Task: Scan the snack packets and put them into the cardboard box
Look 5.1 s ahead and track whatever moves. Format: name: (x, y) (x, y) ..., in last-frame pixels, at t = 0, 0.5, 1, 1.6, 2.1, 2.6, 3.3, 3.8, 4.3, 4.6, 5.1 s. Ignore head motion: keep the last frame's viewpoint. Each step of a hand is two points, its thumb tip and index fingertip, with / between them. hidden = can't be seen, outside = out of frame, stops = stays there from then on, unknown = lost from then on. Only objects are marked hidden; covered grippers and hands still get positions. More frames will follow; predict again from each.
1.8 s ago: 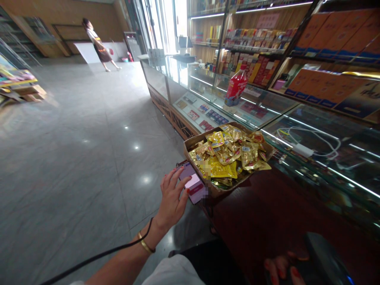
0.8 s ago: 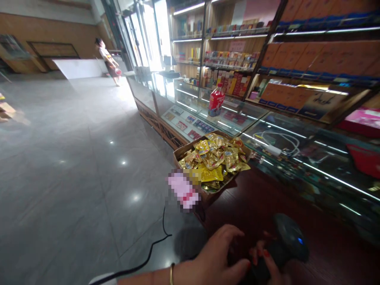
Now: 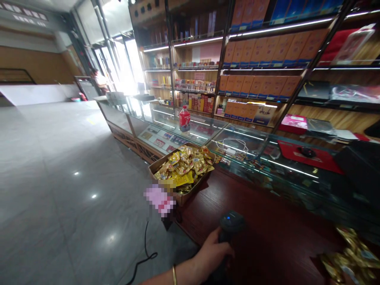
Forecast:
gold foil snack packet: (335, 268) (316, 249) (304, 238) (268, 221) (259, 223) (260, 221) (256, 218) (258, 215) (260, 220) (257, 219) (257, 220)
left hand: (234, 251)/(233, 237) (233, 251)/(231, 245) (235, 255)/(234, 247) (236, 256)/(237, 248) (234, 254)/(236, 241) (233, 253)/(234, 240) (231, 258)/(234, 246) (231, 254)/(233, 243) (232, 251)/(233, 243) (235, 253)/(237, 245) (235, 252)/(238, 242)

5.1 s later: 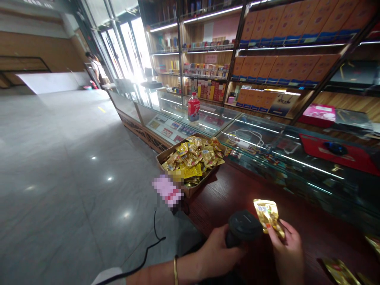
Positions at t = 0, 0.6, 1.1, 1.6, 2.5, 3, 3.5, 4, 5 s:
left hand: (246, 252)/(249, 241) (246, 252)/(251, 242) (248, 253)/(251, 248) (247, 253)/(252, 244) (246, 253)/(250, 245) (246, 252)/(249, 244) (246, 252)/(246, 242) (248, 245)/(242, 244) (244, 250)/(242, 249)
right hand: (269, 223)/(279, 221) (269, 224)/(279, 221) (269, 223)/(278, 219) (269, 224)/(279, 220) (269, 224)/(279, 220) (268, 223)/(278, 219) (268, 223)/(278, 219) (267, 222)/(275, 215) (264, 224)/(272, 217)

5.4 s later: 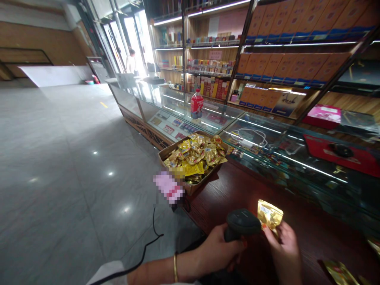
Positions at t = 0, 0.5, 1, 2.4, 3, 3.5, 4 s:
black handheld barcode scanner: (240, 227) (236, 223) (227, 219) (223, 216) (214, 219) (212, 220) (210, 222)
gold foil snack packet: (270, 216) (268, 215) (263, 213) (249, 205) (204, 156) hidden hidden
left hand: (244, 247)/(244, 246) (243, 244)/(240, 245) (232, 234)/(229, 236) (228, 228)/(226, 230) (221, 228)/(219, 228) unknown
right hand: (265, 224)/(272, 218) (264, 224)/(273, 217) (259, 219)/(266, 212) (247, 211)/(255, 203) (206, 160)/(205, 151) (174, 200)/(173, 187) (205, 193)/(200, 181)

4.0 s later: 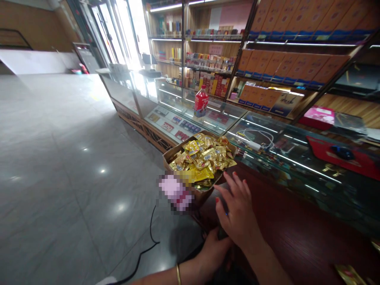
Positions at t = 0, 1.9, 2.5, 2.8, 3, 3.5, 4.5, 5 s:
black handheld barcode scanner: (222, 230) (287, 252) (287, 257) (288, 255) (287, 255) (288, 257) (263, 236) (245, 223)
gold foil snack packet: (349, 276) (349, 276) (349, 276) (349, 276) (349, 276) (349, 276) (349, 276) (343, 266)
left hand: (236, 235)/(237, 240) (197, 221)/(202, 218) (181, 200)/(184, 194) (171, 196)/(174, 188) (162, 197)/(163, 187) (170, 201)/(173, 192) (273, 278)/(267, 243) (255, 236)/(248, 227)
right hand: (221, 202)/(215, 189) (277, 251)/(271, 241) (277, 253)/(269, 243) (277, 254)/(271, 244) (277, 254)/(270, 244) (277, 255)/(271, 244) (292, 257)/(289, 241) unknown

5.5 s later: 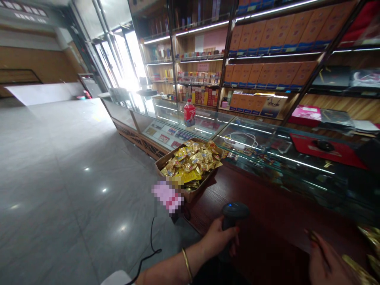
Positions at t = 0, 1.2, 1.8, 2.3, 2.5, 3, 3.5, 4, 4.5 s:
black handheld barcode scanner: (233, 219) (239, 220) (238, 215) (237, 215) (237, 218) (244, 225) (244, 224) (237, 217) (219, 205)
gold foil snack packet: (318, 241) (264, 219) (263, 219) (260, 222) (269, 222) (270, 217) (268, 216) (266, 216) (197, 172)
left hand: (240, 229)/(236, 225) (247, 239)/(240, 238) (248, 229)/(239, 233) (246, 227)/(237, 232) (246, 232)/(237, 237) (247, 239)/(245, 242) (246, 238)/(244, 242) (242, 230)/(237, 230) (226, 210)/(224, 216)
right hand: (305, 241)/(306, 237) (280, 229)/(277, 214) (267, 224)/(269, 214) (263, 227)/(268, 217) (266, 229)/(281, 217) (264, 224)/(276, 212) (262, 222)/(271, 212) (263, 218)/(271, 213) (206, 177)/(201, 167)

